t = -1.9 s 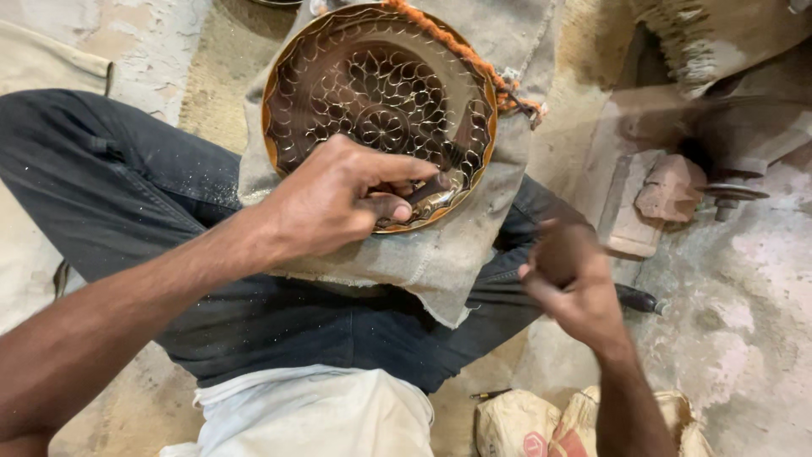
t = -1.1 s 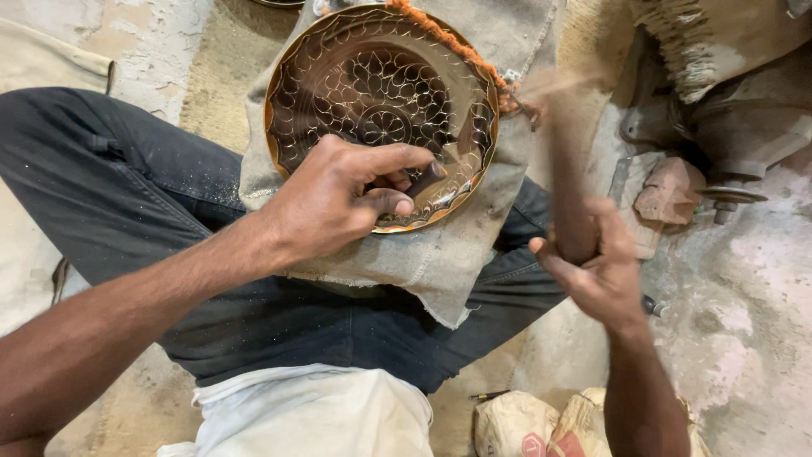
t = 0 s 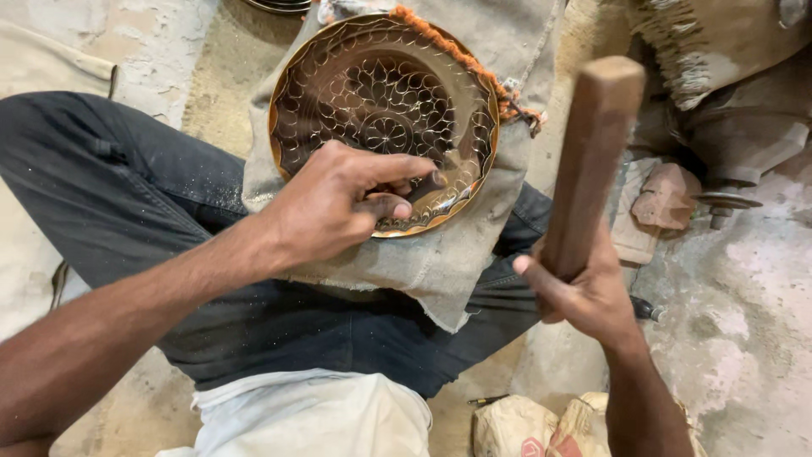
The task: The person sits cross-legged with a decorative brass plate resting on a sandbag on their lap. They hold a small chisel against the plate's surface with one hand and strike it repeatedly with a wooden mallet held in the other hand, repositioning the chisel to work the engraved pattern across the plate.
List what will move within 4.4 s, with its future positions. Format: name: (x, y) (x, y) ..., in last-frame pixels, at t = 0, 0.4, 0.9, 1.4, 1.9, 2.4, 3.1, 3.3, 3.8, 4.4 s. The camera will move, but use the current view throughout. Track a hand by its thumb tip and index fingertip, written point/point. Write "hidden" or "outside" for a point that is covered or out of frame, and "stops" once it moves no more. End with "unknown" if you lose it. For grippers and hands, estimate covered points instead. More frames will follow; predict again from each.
wooden mallet stick: (587, 184) (566, 176) (526, 88) (609, 87) (553, 95) (493, 278) (507, 290) (482, 285) (564, 287) (506, 289)
small metal chisel: (424, 188) (424, 191) (405, 204) (384, 219) (361, 235) (399, 203) (410, 198) (413, 199) (433, 201) (436, 207)
engraved brass plate: (383, 124) (385, 126) (390, 131) (390, 131) (390, 131) (388, 133) (397, 132) (404, 132) (418, 131) (422, 129)
left hand: (401, 207)/(433, 166) (400, 209)/(434, 173) (319, 433)/(368, 421) (321, 455)/(374, 434) (348, 265)/(377, 213) (369, 211)/(407, 187) (382, 208)/(420, 180) (387, 203)/(427, 177) (402, 211)/(445, 181) (401, 215)/(448, 185)
right hand: (526, 257)/(557, 209) (528, 259)/(550, 232) (474, 190)/(513, 165) (507, 168)/(559, 141) (491, 200)/(536, 171) (481, 347)/(484, 308) (482, 352)/(483, 323) (469, 349)/(476, 321) (509, 358)/(507, 324) (502, 357)/(499, 331)

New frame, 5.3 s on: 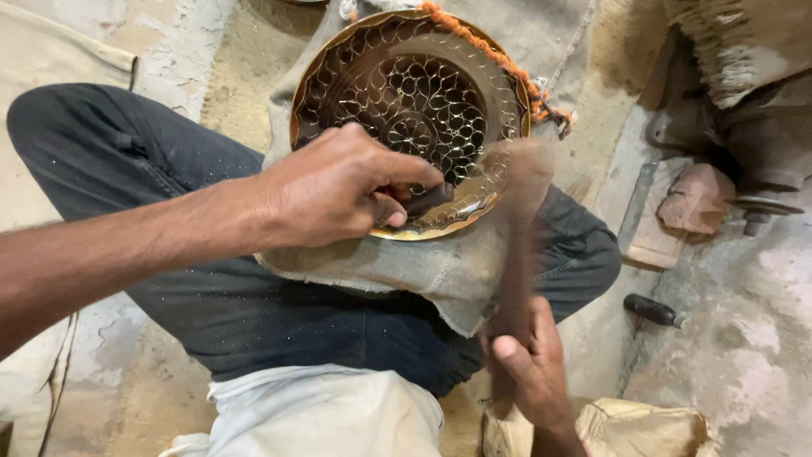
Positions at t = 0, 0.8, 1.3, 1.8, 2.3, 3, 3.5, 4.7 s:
wooden mallet stick: (518, 273) (550, 278) (501, 282) (638, 245) (510, 250) (499, 249) (518, 210) (565, 231)
right hand: (506, 338)/(504, 313) (499, 347)/(497, 314) (495, 348)/(496, 320) (549, 317)/(545, 288) (510, 324)/(510, 294) (502, 329)/(502, 295) (510, 287)/(559, 247) (511, 281)/(546, 258)

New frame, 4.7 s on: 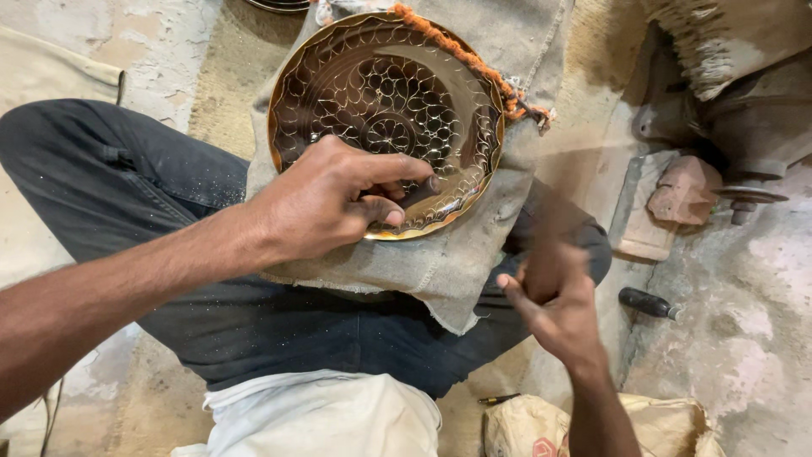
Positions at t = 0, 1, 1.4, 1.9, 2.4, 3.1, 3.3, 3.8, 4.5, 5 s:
wooden mallet stick: (558, 228) (534, 211) (640, 171) (509, 208) (518, 194) (524, 207) (584, 162) (621, 147) (522, 168) (600, 158)
small metal chisel: (420, 193) (419, 191) (422, 188) (426, 187) (429, 188) (430, 186) (433, 194) (438, 191) stops
left hand: (402, 213)/(435, 175) (401, 215)/(430, 171) (408, 212)/(432, 168) (411, 211)/(437, 172) (412, 211)/(440, 167) (415, 216)/(446, 168) (414, 220)/(453, 177) (420, 221)/(449, 176) (419, 214)/(450, 172) (418, 216)/(450, 169)
right hand: (506, 280)/(540, 255) (513, 285)/(552, 240) (539, 259)/(574, 229) (510, 285)/(533, 239) (514, 283)/(545, 240) (519, 296)/(551, 238) (547, 287)/(583, 211) (594, 257)/(593, 222) (549, 276)/(553, 228) (572, 273)/(577, 228)

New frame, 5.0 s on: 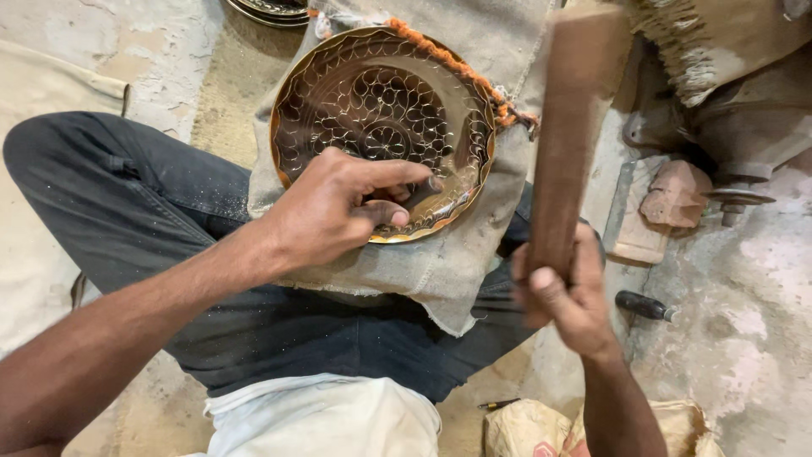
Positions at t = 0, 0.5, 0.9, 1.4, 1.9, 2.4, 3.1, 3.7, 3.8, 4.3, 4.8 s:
wooden mallet stick: (568, 159) (492, 183) (524, 124) (645, 47) (578, 58) (513, 222) (540, 217) (530, 219) (513, 231) (509, 225) (537, 245)
small metal chisel: (422, 193) (423, 196) (391, 138) (369, 139) (400, 181) (418, 200) (418, 195) (418, 196) (419, 196) (418, 199) (423, 204)
engraved brass plate: (383, 135) (384, 135) (404, 143) stops
left hand: (403, 214)/(431, 171) (400, 214)/(429, 176) (389, 179)/(399, 132) (373, 185)/(389, 121) (396, 213)/(423, 167) (406, 227)/(435, 186) (407, 218)/(429, 174) (404, 217)/(432, 178) (404, 216)/(433, 178) (399, 220)/(430, 184) (402, 224)/(435, 191)
right hand: (545, 264)/(552, 224) (517, 287)/(523, 242) (498, 250)/(532, 216) (530, 146)/(576, 112) (513, 170)/(568, 134) (501, 304)/(526, 258) (519, 294)/(541, 249) (521, 299)/(544, 260) (513, 310)/(529, 270) (507, 303)/(529, 260) (498, 320)/(519, 279)

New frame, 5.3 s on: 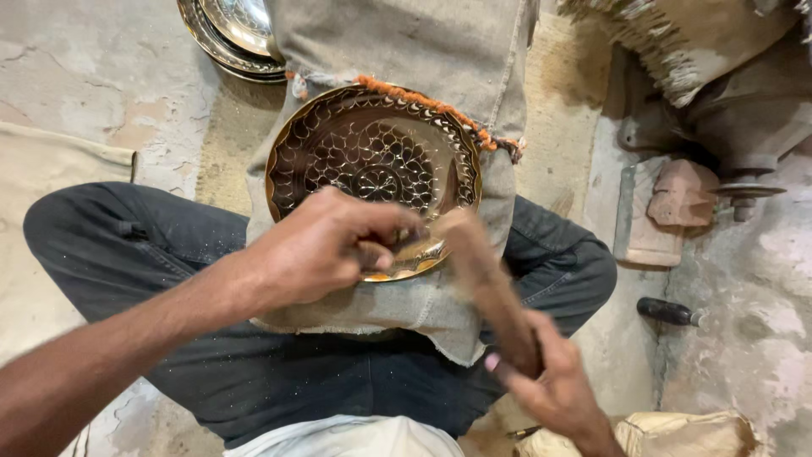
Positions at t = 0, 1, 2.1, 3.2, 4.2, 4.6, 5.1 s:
wooden mallet stick: (491, 292) (552, 207) (552, 201) (525, 237) (504, 221) (479, 231) (478, 234)
left hand: (390, 258)/(422, 226) (397, 252)/(411, 206) (397, 253)/(413, 208) (404, 254)/(421, 212) (401, 248)/(420, 207) (400, 251)/(415, 209) (404, 259)/(420, 221)
right hand: (493, 363)/(509, 317) (517, 311)/(531, 274) (518, 307)/(535, 260) (509, 319)/(525, 266) (515, 304)/(533, 259) (523, 317)/(511, 269) (518, 314)/(515, 260)

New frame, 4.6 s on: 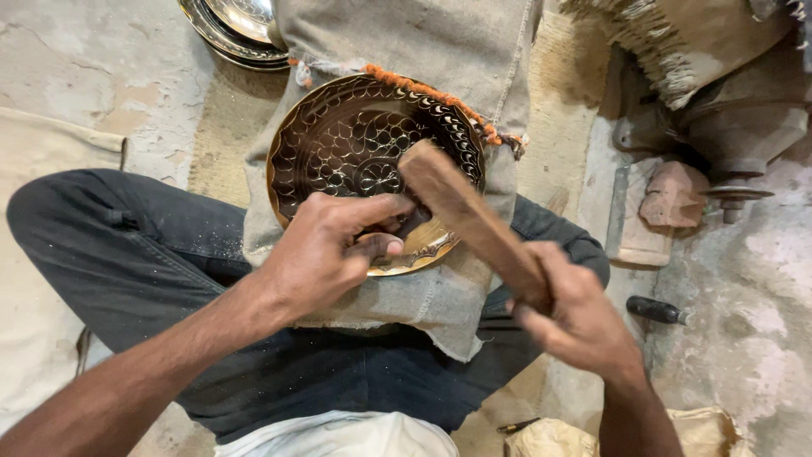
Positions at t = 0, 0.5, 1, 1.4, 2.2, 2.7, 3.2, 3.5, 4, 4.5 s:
wooden mallet stick: (477, 226) (476, 229) (614, 178) (481, 216) (500, 219) (475, 223) (611, 172) (574, 176) (554, 185) (565, 185)
left hand: (401, 243)/(417, 202) (405, 251)/(422, 214) (408, 247)/(421, 203) (407, 242)/(421, 200) (403, 243)/(425, 204) (404, 244)/(423, 207) (414, 249)/(437, 207) (417, 248)/(430, 203) (414, 242)/(429, 201) (413, 242)/(427, 197)
right hand: (519, 311)/(508, 264) (513, 308)/(511, 255) (540, 270)/(578, 230) (526, 299)/(518, 251) (510, 300)/(519, 256) (512, 307)/(503, 258) (522, 273)/(547, 237) (531, 275)/(562, 236) (522, 278)/(546, 233) (518, 289)/(531, 263)

